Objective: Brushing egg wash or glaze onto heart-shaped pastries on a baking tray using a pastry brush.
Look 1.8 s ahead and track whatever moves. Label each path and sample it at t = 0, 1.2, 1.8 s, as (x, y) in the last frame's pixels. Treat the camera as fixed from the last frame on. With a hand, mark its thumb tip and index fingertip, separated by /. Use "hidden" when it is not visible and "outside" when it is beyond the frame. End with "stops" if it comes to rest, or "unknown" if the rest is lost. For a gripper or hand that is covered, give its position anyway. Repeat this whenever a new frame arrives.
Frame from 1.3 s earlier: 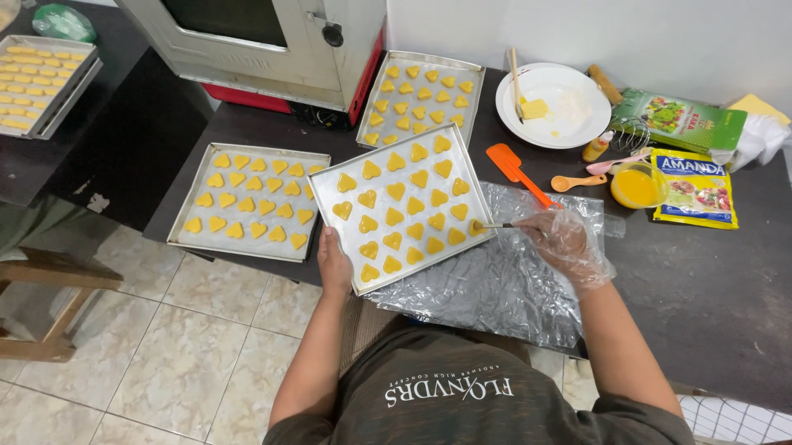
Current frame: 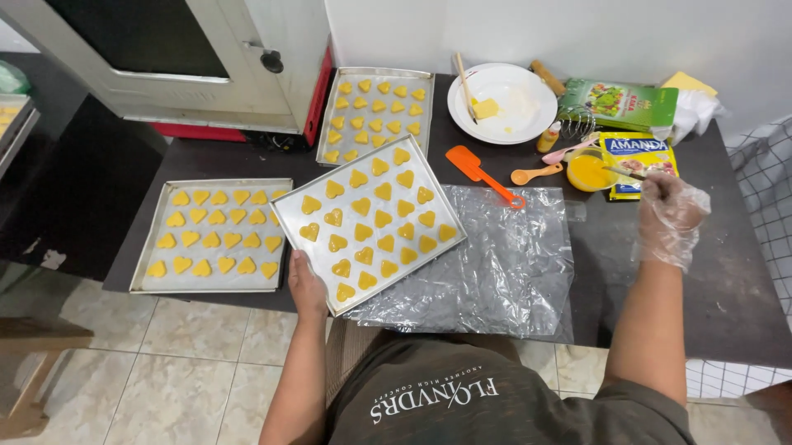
metal baking tray of glazed heart pastries: (368, 224) (402, 212) (392, 157)
small dark-handled pastry brush: (626, 173) (604, 181) (604, 181)
left hand: (294, 253)/(308, 243) (327, 203)/(330, 204) (293, 189)/(303, 183)
right hand: (652, 174)/(649, 175) (475, 210)/(465, 204) (458, 166)/(463, 164)

